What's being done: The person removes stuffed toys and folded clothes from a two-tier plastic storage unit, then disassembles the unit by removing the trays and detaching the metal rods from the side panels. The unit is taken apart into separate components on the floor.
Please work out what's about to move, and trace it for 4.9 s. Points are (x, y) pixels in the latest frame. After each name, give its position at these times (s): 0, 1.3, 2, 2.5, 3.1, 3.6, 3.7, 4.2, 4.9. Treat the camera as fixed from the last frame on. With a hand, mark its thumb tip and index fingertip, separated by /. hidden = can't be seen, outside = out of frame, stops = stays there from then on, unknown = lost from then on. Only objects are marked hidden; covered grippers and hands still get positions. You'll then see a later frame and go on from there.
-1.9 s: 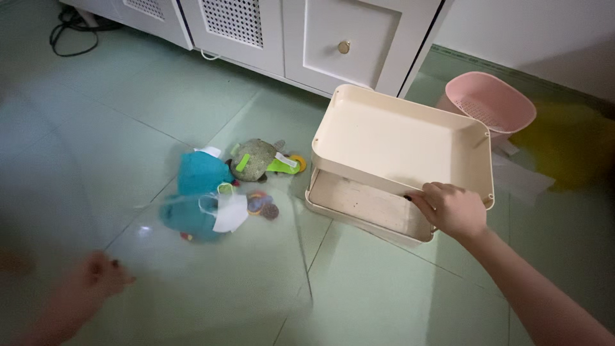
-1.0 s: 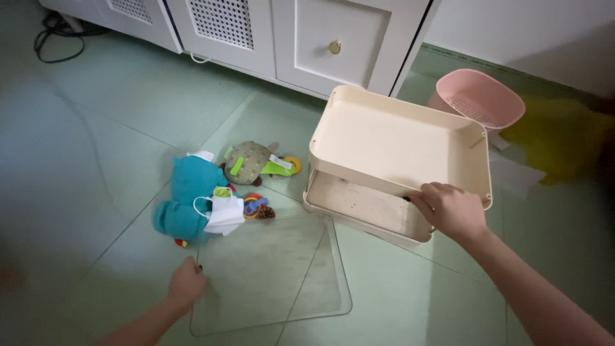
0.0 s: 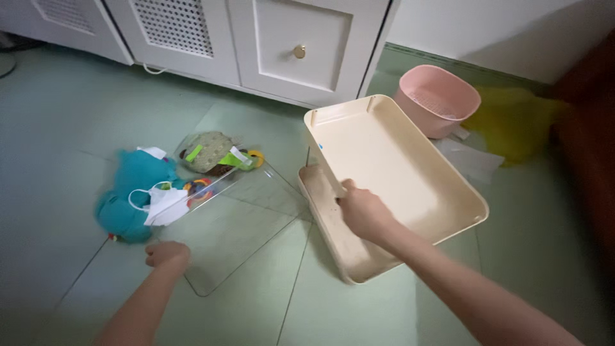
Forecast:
cream two-tier storage rack: (389, 185) (365, 199) (380, 197) (381, 229) (381, 228) (383, 222) (379, 220) (372, 213) (378, 203)
flat clear plastic lid: (234, 226) (245, 190) stops
clear plastic liner tray: (341, 235) (331, 280) (337, 273) (347, 296) (346, 292) (345, 289) (351, 277) (356, 258) (364, 246)
small dark blue cloth: (387, 294) (387, 294) (387, 294) (387, 294) (387, 294) (387, 294) (387, 294) (387, 294) (381, 234)
left hand: (180, 257)/(169, 254) (285, 220)/(282, 213) (293, 224)/(299, 218) (277, 197)/(280, 187) (278, 273)/(284, 273) (283, 247)/(290, 240) (285, 233)/(293, 232) (286, 201)/(282, 207) (370, 252)/(375, 235)
right hand: (345, 200)/(347, 187) (352, 258)/(354, 242) (305, 232)/(310, 232) (282, 205)/(287, 196) (277, 301)/(288, 276) (294, 254)/(306, 237) (320, 240)/(339, 221) (395, 213)/(379, 176) (401, 203)/(379, 173)

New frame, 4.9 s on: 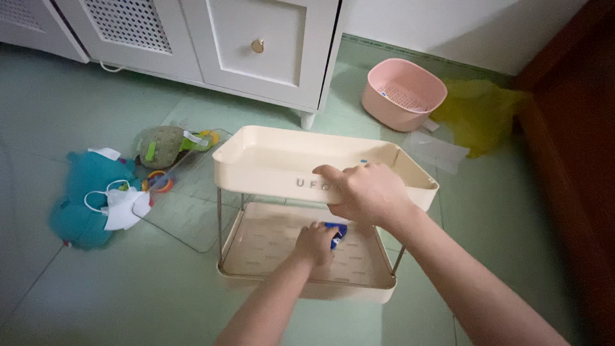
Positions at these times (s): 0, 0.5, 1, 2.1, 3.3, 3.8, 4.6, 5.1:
cream two-tier storage rack: (317, 204) (319, 216) (313, 235) (305, 252) (311, 222) stops
clear plastic liner tray: (303, 248) (308, 254) (309, 260) (282, 291) (269, 217) (268, 212) stops
small dark blue cloth: (335, 234) (300, 216) (127, 221) (126, 242) stops
left hand: (329, 251)/(335, 233) (284, 215)/(292, 209) (103, 223)/(114, 218) (239, 185)/(234, 179) (335, 307)/(324, 306) (336, 307)/(326, 304) (337, 299)/(343, 297) (341, 300)/(339, 296)
right hand: (340, 203)/(319, 173) (333, 199)/(321, 166) (339, 198)/(328, 164) (334, 210)/(333, 173) (365, 247)/(366, 245) (345, 273)/(352, 278) (357, 268)/(361, 268) (360, 262)/(360, 260)

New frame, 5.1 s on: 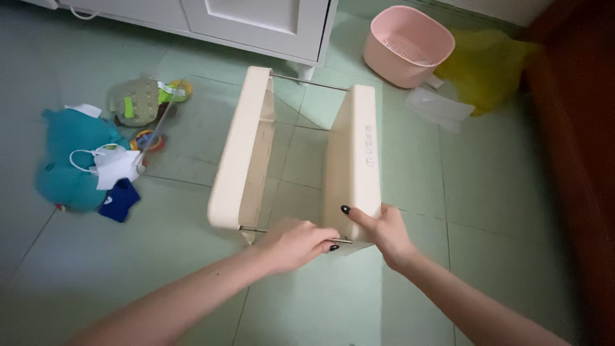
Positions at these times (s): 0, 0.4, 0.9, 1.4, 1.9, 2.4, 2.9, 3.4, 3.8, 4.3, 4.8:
cream two-tier storage rack: (300, 161) (299, 163) (286, 166) (288, 170) (289, 170) (293, 172) (300, 172) (320, 174) (320, 174) (320, 174) (318, 162)
clear plastic liner tray: (258, 159) (257, 159) (249, 164) (256, 158) (284, 179) (307, 155) (335, 123) (369, 61) outside (90, 100) (148, 118)
left hand: (332, 246)/(331, 244) (313, 242)/(316, 236) (234, 162)/(217, 130) (241, 165)/(217, 124) (245, 159)/(217, 122) (246, 161)/(221, 125) (252, 164)/(226, 129) (272, 140)/(268, 131) outside/(135, 3) (26, 128)/(30, 131) (124, 167)/(127, 165)
right hand: (352, 211)/(352, 211) (351, 210)/(351, 210) (304, 162)/(302, 155) (241, 169)/(236, 168) (280, 155)/(275, 161) (329, 134)/(319, 138) (385, 98)/(374, 105) (393, 63)/(377, 76) (303, 133)/(300, 130) (256, 86)/(243, 60) (336, 120)/(328, 101)

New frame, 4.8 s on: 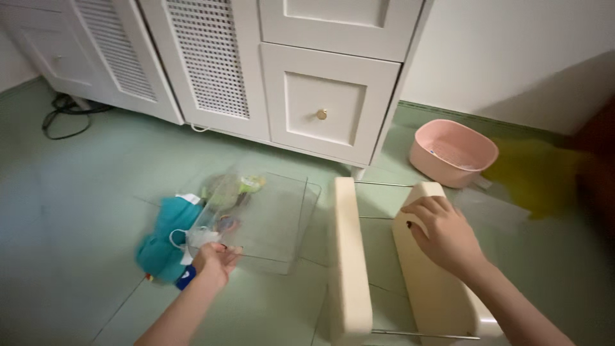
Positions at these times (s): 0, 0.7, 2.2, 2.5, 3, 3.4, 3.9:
cream two-tier storage rack: (399, 264) (405, 262) (373, 280) (373, 282) (387, 276) (407, 227) (393, 249)
clear plastic liner tray: (250, 211) (266, 217) (322, 232) stops
left hand: (219, 248)/(221, 247) (230, 247)/(232, 247) (327, 252)/(325, 219) (339, 253)/(321, 228) (340, 242)/(315, 227) (357, 272)/(322, 248) (335, 292)/(304, 272)
right hand: (413, 228)/(405, 212) (452, 239)/(451, 221) (461, 239)/(471, 234) (444, 237)/(446, 225) (463, 199)/(471, 172) (486, 169)/(495, 149) (491, 255)/(499, 229)

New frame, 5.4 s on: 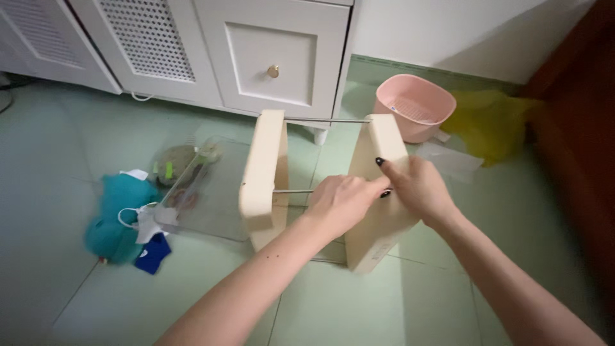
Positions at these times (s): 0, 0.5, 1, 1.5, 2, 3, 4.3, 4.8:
cream two-tier storage rack: (322, 187) (320, 188) (322, 189) (322, 186) (322, 186) (328, 200) (326, 203) (326, 218)
left hand: (375, 193)/(377, 189) (376, 192)/(377, 192) (371, 193)/(374, 197) (370, 190)/(377, 189) (373, 191)/(377, 193) (368, 223)/(372, 222) (310, 269)/(321, 236) (332, 307)/(331, 299)
right hand: (382, 163)/(390, 175) (382, 164)/(394, 176) (384, 165)/(392, 178) (388, 162)/(394, 172) (390, 165)/(394, 176) (381, 244)/(377, 223) (382, 224)/(376, 223) (396, 142)/(389, 148)

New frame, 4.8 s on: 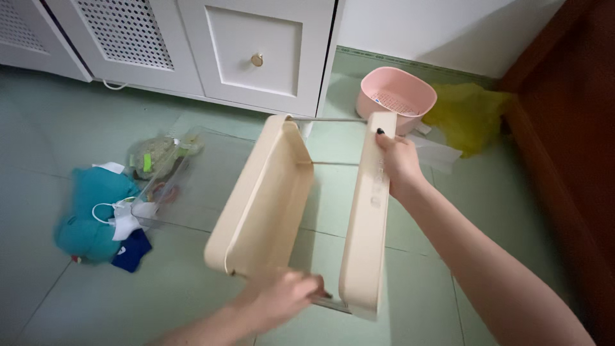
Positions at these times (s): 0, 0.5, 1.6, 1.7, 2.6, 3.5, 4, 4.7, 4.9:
cream two-tier storage rack: (309, 211) (298, 223) (285, 172) (288, 163) (298, 190) (300, 183) (301, 192) (296, 186) (297, 183)
left hand: (317, 300)/(315, 292) (322, 228)/(302, 223) (318, 158)/(302, 124) (336, 196)/(322, 168) (349, 200)/(341, 206) (362, 193)/(354, 201) (357, 196)/(341, 204) (329, 220)/(315, 230) (328, 224)/(315, 231)
right hand: (379, 135)/(373, 141) (383, 150)/(378, 156) (356, 166)/(347, 180) (359, 155)/(349, 166) (369, 183)/(363, 190) (379, 175)/(369, 181) (374, 179)/(377, 187) (360, 232)/(358, 221) (369, 223)/(363, 215)

